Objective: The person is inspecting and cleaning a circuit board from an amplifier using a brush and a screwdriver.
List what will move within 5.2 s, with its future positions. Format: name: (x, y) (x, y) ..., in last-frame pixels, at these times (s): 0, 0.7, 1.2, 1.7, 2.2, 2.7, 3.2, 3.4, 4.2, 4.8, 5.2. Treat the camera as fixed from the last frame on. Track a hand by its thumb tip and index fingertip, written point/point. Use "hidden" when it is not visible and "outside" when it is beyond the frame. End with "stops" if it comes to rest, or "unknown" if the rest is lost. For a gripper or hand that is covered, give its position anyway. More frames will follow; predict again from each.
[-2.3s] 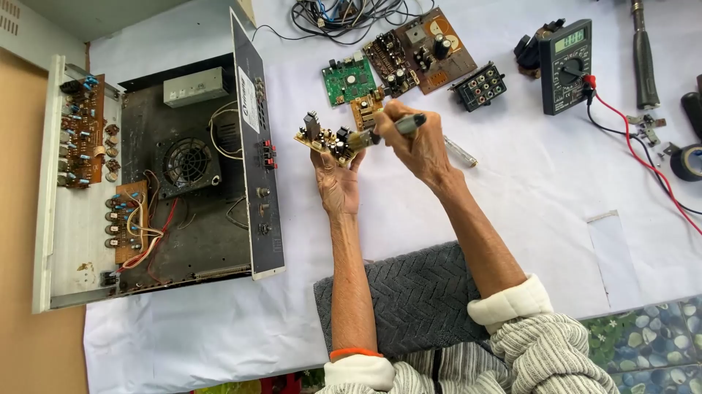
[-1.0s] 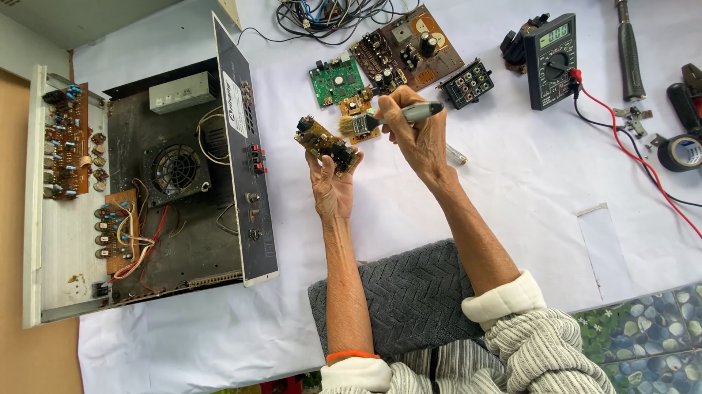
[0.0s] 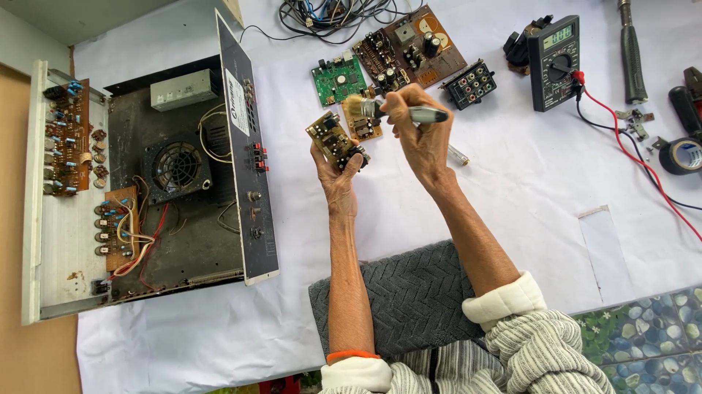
small yellow circuit board with black capacitors: (337, 143) (347, 145) (346, 146) (351, 145) (352, 140) (357, 135) (342, 136) (341, 137) (352, 138) (345, 138) (346, 136)
paintbrush with grey handle: (395, 112) (389, 115) (388, 115) (383, 115) (385, 114) (389, 111) (398, 117) (388, 120) (381, 130) stops
left hand: (358, 153)/(323, 131) (368, 157)/(334, 127) (367, 156)/(336, 125) (362, 152)/(340, 127) (344, 148)/(342, 121) (348, 151)/(335, 119) (336, 153)/(322, 129) (335, 152)/(320, 128) (349, 153)/(331, 131) (340, 151)/(325, 129) (340, 150)/(324, 129)
right hand: (391, 93)/(384, 107) (386, 98)/(381, 113) (385, 96)/(382, 113) (375, 103)/(373, 113) (374, 104)/(372, 112) (377, 97)/(379, 108) (381, 100)/(382, 112) (373, 108)/(380, 122) (368, 116)/(374, 135) (368, 112)/(377, 132) (361, 119)/(370, 136)

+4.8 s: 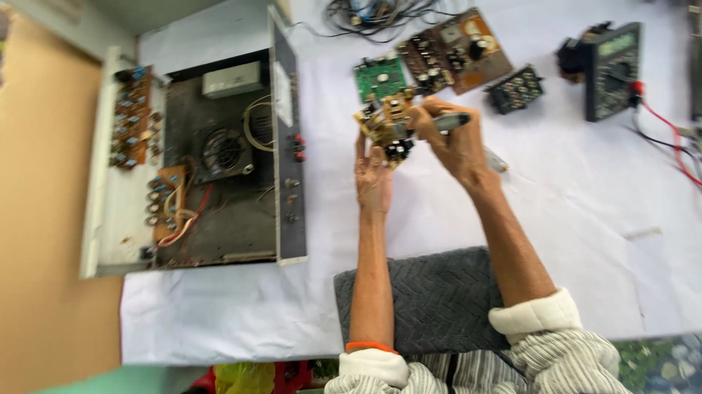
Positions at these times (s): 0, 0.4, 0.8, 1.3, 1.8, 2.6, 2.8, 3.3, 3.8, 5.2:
small yellow circuit board with black capacitors: (383, 135) (384, 133) (383, 132) (380, 133) (376, 133) (376, 136) (375, 135) (368, 134) (374, 135) (366, 138)
paintbrush with grey handle: (423, 126) (419, 129) (418, 129) (412, 121) (411, 121) (402, 124) (399, 127) (392, 137) (408, 116) (441, 101)
right hand: (410, 108)/(417, 129) (402, 116)/(410, 133) (402, 115)/(410, 132) (394, 126)/(401, 123) (396, 121)/(401, 119) (396, 122)/(395, 114) (393, 125)/(392, 120) (385, 144)/(381, 143) (404, 122)/(399, 117) (435, 93)/(435, 100)

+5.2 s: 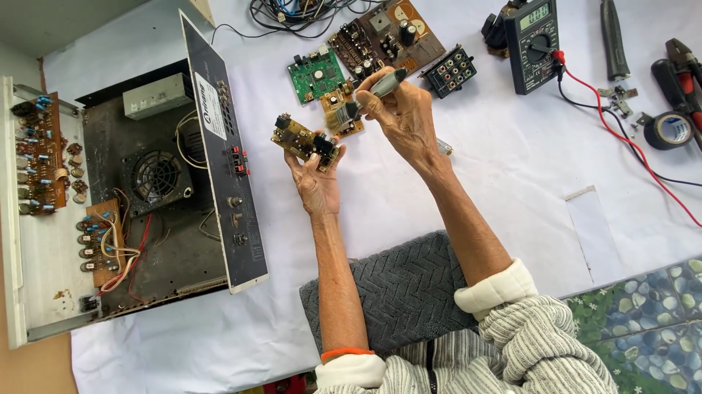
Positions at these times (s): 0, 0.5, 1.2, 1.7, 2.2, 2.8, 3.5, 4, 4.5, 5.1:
small yellow circuit board with black capacitors: (305, 142) (304, 143) (307, 144) (312, 141) (315, 139) (320, 139) (338, 137) (336, 133) (330, 135) (327, 136)
paintbrush with grey handle: (365, 100) (361, 102) (352, 109) (356, 98) (368, 86) (376, 87) (356, 105) (357, 103) (350, 106) (343, 118)
left hand: (316, 157)/(291, 136) (307, 154)/(296, 136) (312, 153)/(295, 136) (322, 154)/(301, 133) (338, 152)/(307, 129) (347, 146)/(306, 125) (366, 149)/(330, 121) (359, 145)/(323, 121) (354, 144)/(317, 122) (350, 142)/(315, 123)
right hand: (358, 92)/(360, 99) (356, 94)/(355, 100) (346, 99)/(347, 98) (352, 93)/(349, 93) (374, 79)/(367, 83) (364, 87)/(362, 94) (339, 113)/(346, 104) (339, 110)/(344, 99) (335, 114)/(338, 102) (332, 125)/(333, 116)

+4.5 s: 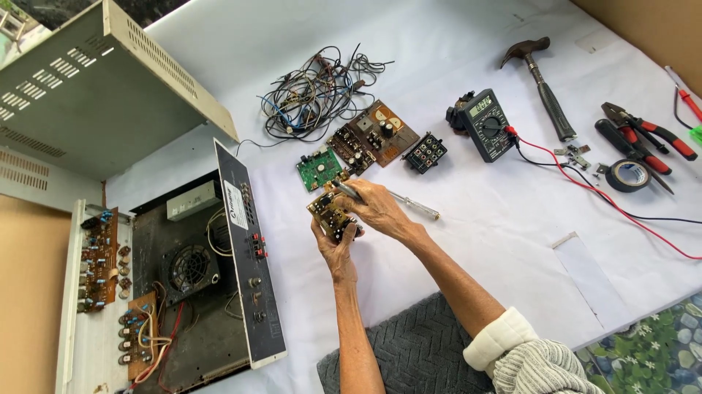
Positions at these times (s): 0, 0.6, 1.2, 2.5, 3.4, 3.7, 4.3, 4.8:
paintbrush with grey handle: (344, 193) (341, 202) (334, 210) (355, 188) (365, 180) (348, 195) (341, 203) (347, 208)
left hand: (353, 221)/(321, 207) (349, 220)/(319, 208) (346, 224)/(313, 212) (331, 222)/(316, 212) (319, 230)/(305, 209) (317, 230)/(304, 210) (322, 226)/(306, 207) (324, 228)/(309, 210)
right hand: (333, 200)/(335, 190) (332, 208)/(333, 201) (328, 220)/(329, 212) (345, 195)/(353, 198) (370, 164)/(357, 177) (338, 191)/(338, 196) (328, 200)/(329, 202) (332, 206)/(338, 208)

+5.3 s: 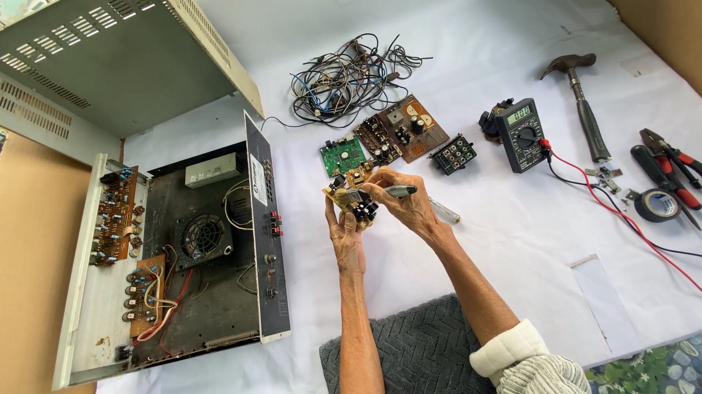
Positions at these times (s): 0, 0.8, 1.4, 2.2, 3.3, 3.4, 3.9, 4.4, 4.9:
left hand: (348, 213)/(328, 195) (341, 212)/(337, 193) (336, 217)/(334, 197) (338, 216)/(333, 197) (347, 214)/(338, 195) (344, 214)/(336, 194) (347, 215)/(339, 199) (343, 215)/(335, 198) (328, 219)/(333, 203)

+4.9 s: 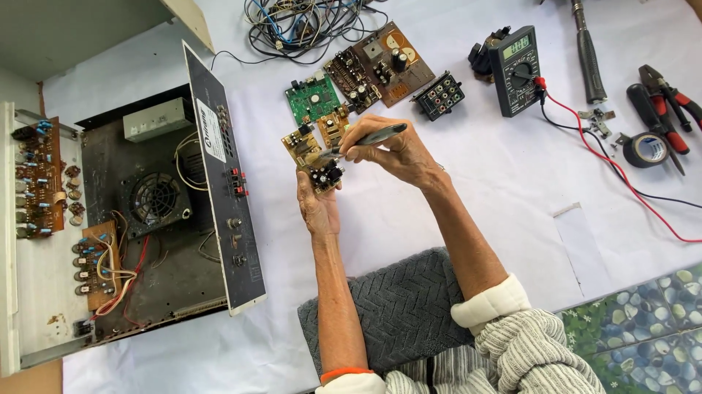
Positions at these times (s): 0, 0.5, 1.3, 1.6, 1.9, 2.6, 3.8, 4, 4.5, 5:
paintbrush with grey handle: (356, 143) (349, 147) (342, 146) (342, 147) (342, 149) (339, 151) (349, 143) (361, 140) (360, 138) (377, 124)
left hand: (300, 176)/(305, 156) (300, 175)/(307, 156) (295, 174)/(296, 155) (302, 168)/(297, 149) (326, 167)/(300, 152) (326, 167)/(299, 154) (324, 170)/(306, 159) (323, 170)/(307, 159) (332, 169)/(312, 157) (333, 168)/(308, 155)
right hand: (342, 152)/(339, 149) (346, 155)/(344, 152) (329, 140)/(330, 144) (327, 142)/(330, 144) (330, 145)/(332, 146) (330, 149)/(332, 149) (331, 133)/(336, 138) (343, 129)/(349, 139) (343, 128)/(347, 135) (367, 105)/(364, 117)

